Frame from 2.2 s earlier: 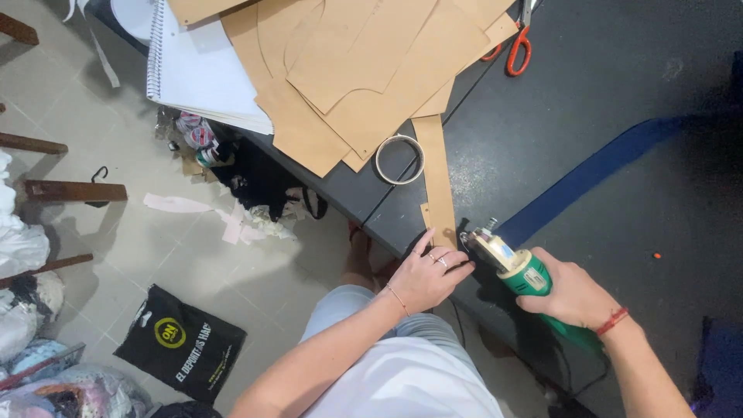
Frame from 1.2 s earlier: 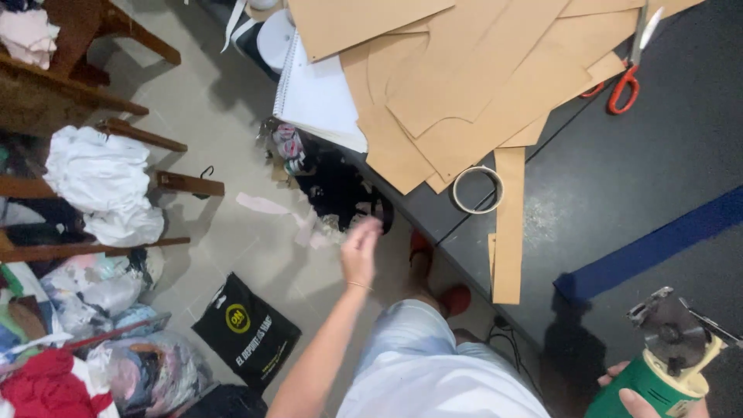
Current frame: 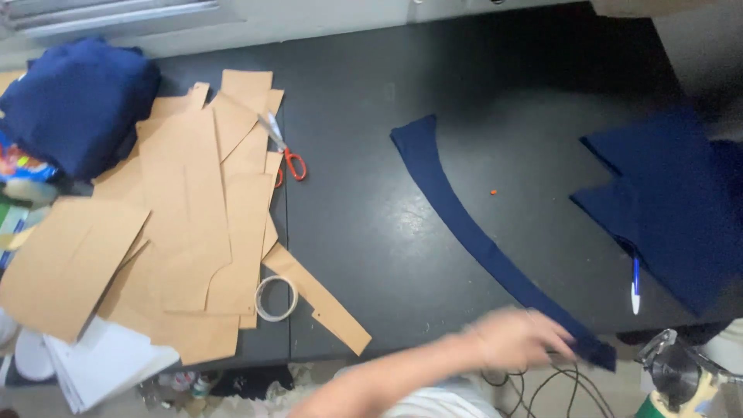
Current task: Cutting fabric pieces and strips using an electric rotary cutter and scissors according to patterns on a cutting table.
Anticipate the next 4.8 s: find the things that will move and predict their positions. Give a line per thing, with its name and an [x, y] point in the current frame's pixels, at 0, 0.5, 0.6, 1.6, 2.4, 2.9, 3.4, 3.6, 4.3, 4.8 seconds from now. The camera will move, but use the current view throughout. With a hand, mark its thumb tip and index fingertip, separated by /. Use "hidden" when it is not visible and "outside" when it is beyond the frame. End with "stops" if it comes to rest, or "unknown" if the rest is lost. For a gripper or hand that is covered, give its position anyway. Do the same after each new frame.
green electric rotary cutter: [568, 358] [567, 382] [558, 377] [431, 329] [453, 301] [462, 287] [460, 270] [458, 262] [453, 253] [450, 247]
long navy fabric strip: [478, 244] [462, 219] [461, 214] [435, 230] [436, 232] [433, 232] [438, 231] [439, 229] [392, 247] [396, 248]
left hand: [545, 356]/[568, 356] [430, 221]/[434, 198] [424, 245]/[436, 218] [410, 289]/[419, 266] [406, 289]/[413, 271] [400, 266]/[399, 257] [398, 272]/[404, 262] [398, 272]/[404, 263] [390, 243]/[391, 221] [388, 246]/[393, 221]

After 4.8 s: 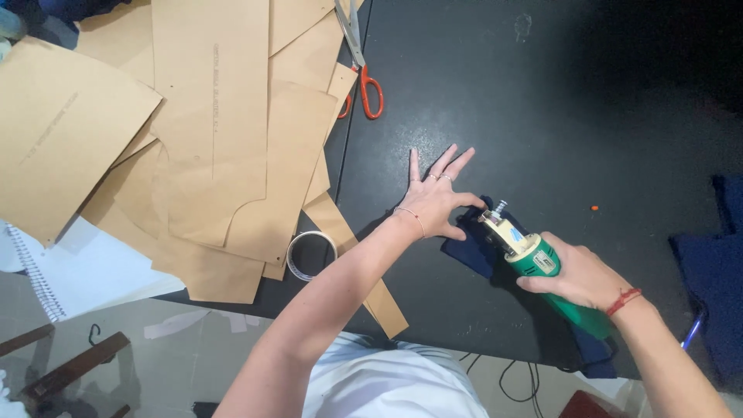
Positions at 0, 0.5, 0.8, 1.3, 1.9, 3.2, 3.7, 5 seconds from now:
green electric rotary cutter: [536, 264] [529, 251] [528, 247] [527, 241] [527, 234] [585, 260] [651, 272] [640, 281]
long navy fabric strip: [474, 246] [474, 248] [474, 248] [467, 233] [470, 238] [520, 238] [544, 258] [509, 298]
left hand: [463, 239]/[480, 212] [463, 239]/[472, 208] [460, 231]/[450, 182] [462, 279]/[481, 264] [495, 290]/[524, 267] [472, 296]/[479, 260] [379, 372]/[376, 373] [455, 189]/[466, 177]
right hand: [519, 282]/[528, 254] [514, 272]/[521, 241] [513, 270]/[518, 239] [513, 267]/[518, 236] [516, 264]/[516, 234] [562, 287]/[579, 242] [620, 285]/[683, 283] outside/[561, 415]

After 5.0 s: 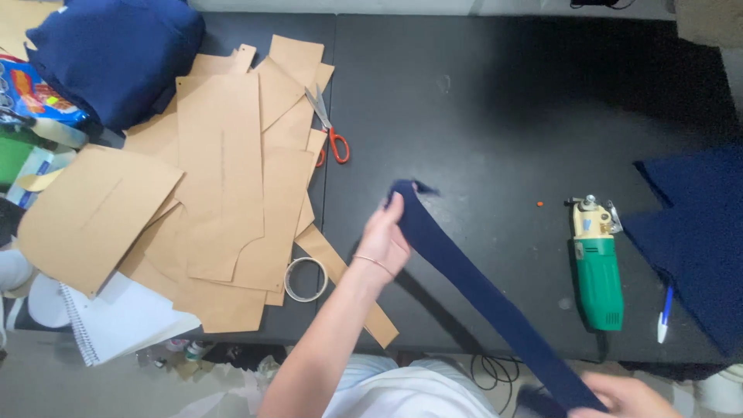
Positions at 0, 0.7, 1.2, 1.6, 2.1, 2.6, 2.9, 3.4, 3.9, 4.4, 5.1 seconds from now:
long navy fabric strip: [485, 296] [478, 311] [471, 294] [471, 287] [418, 257] [424, 261] [421, 265] [412, 266] [427, 266] [441, 277] [407, 265]
orange-handled scissors: [329, 129] [329, 129] [329, 129] [329, 129] [329, 129] [329, 129] [329, 129] [335, 130] [355, 150] [407, 200] [420, 261]
left hand: [398, 193]/[408, 185] [412, 250]/[394, 210] [369, 201]/[365, 211] [370, 199]/[361, 191] [396, 224]/[396, 208] [374, 229]/[374, 213] [350, 220]/[350, 210] [365, 230]/[354, 223] [364, 234]/[354, 227] [369, 217]/[362, 220] [358, 216]/[352, 217]
right hand: [568, 414]/[550, 393] [533, 365]/[544, 373] [546, 359]/[544, 361] [556, 311]/[558, 320] [390, 240]/[395, 201] [401, 228]/[396, 213] [410, 234]/[405, 228] [342, 153]/[347, 143] [354, 176]/[370, 151] [413, 224]/[411, 206] [429, 289]/[422, 280]

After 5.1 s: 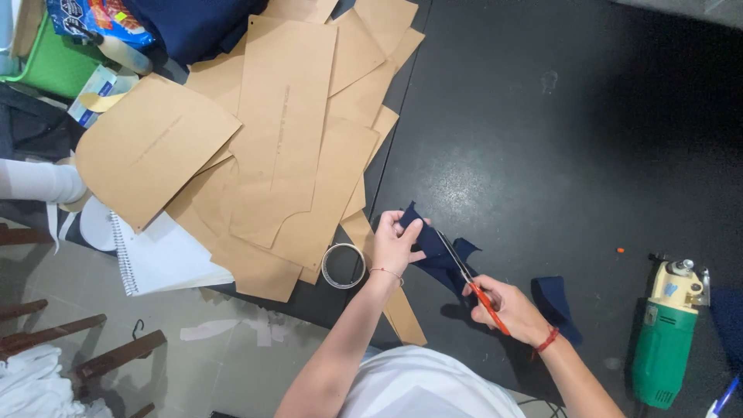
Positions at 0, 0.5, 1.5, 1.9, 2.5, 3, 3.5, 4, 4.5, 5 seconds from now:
long navy fabric strip: [450, 274] [441, 270] [438, 265] [439, 264] [462, 273] [395, 245] [393, 243] [394, 248] [396, 245] [448, 265]
orange-handled scissors: [469, 281] [462, 275] [459, 266] [459, 266] [510, 264] [595, 342] [569, 380] [570, 382] [586, 393] outside
left hand: [417, 220]/[410, 218] [413, 216]/[405, 213] [413, 212]/[405, 209] [419, 210]/[410, 208] [400, 202]/[386, 199] [252, 227]/[232, 216] [489, 280]/[494, 262] [478, 252]/[499, 248] [507, 272]/[474, 240] [580, 365]/[581, 341]
right hand: [472, 313]/[467, 301] [455, 310]/[458, 286] [448, 304]/[455, 274] [449, 301]/[454, 272] [490, 295]/[498, 273] [562, 356]/[577, 358] [550, 413]/[565, 403] [552, 414]/[558, 399] outside/[581, 415] outside

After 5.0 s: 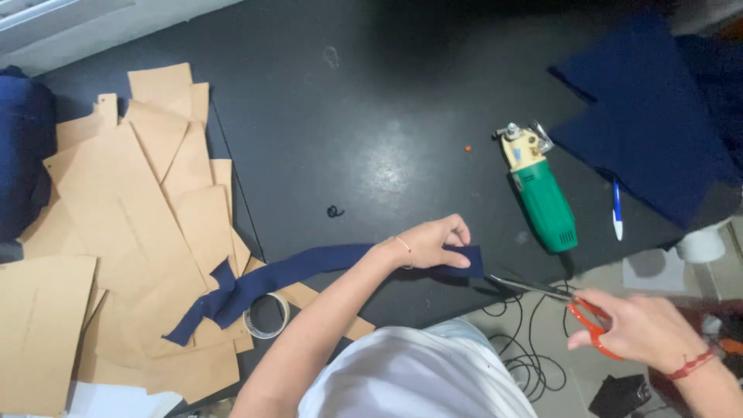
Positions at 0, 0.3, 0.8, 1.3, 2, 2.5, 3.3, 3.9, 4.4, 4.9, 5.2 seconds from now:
long navy fabric strip: [325, 259] [332, 264] [333, 265] [329, 267] [327, 269] [327, 268] [333, 275] [318, 277] [296, 283] stops
orange-handled scissors: [569, 298] [567, 304] [542, 287] [526, 273] [507, 259] [505, 259] [490, 266] [478, 270] [462, 279] [446, 281] [434, 283]
left hand: [467, 265]/[463, 244] [479, 266]/[479, 253] [486, 269]/[487, 257] [486, 265]/[488, 256] [482, 250]/[483, 241] [484, 246]/[485, 239] [496, 238]/[494, 231] [398, 266]/[417, 276] [369, 259]/[430, 271] [381, 270]/[430, 273] [385, 268]/[427, 274]
right hand: [570, 348]/[581, 299] [574, 352]/[588, 306] [553, 318]/[562, 280] [541, 284]/[548, 269] [531, 285]/[526, 246] [530, 281]/[525, 246] [510, 290]/[513, 258] [496, 297]/[493, 259] [481, 297]/[478, 272] [470, 306]/[455, 272] [453, 321]/[443, 272]

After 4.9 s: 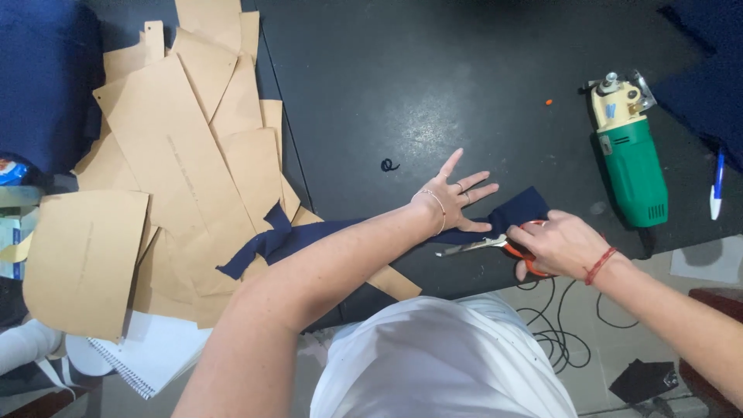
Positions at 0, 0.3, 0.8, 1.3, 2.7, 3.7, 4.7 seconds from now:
long navy fabric strip: [342, 229] [339, 229] [342, 230] [372, 224] [363, 221] [364, 217] [399, 208]
orange-handled scissors: [499, 242] [485, 243] [484, 241] [519, 226] [483, 232] [467, 237] [496, 225]
left hand: [434, 223]/[489, 230] [440, 221]/[485, 230] [449, 228]/[487, 209] [498, 205]/[505, 200] [419, 215]/[470, 221] [410, 217]/[466, 197] [497, 204]/[486, 197]
right hand: [522, 270]/[511, 233] [502, 283]/[496, 232] [501, 268]/[498, 234] [535, 241]/[546, 226] [504, 264]/[497, 227] [488, 278]/[481, 229] [511, 251]/[525, 225]

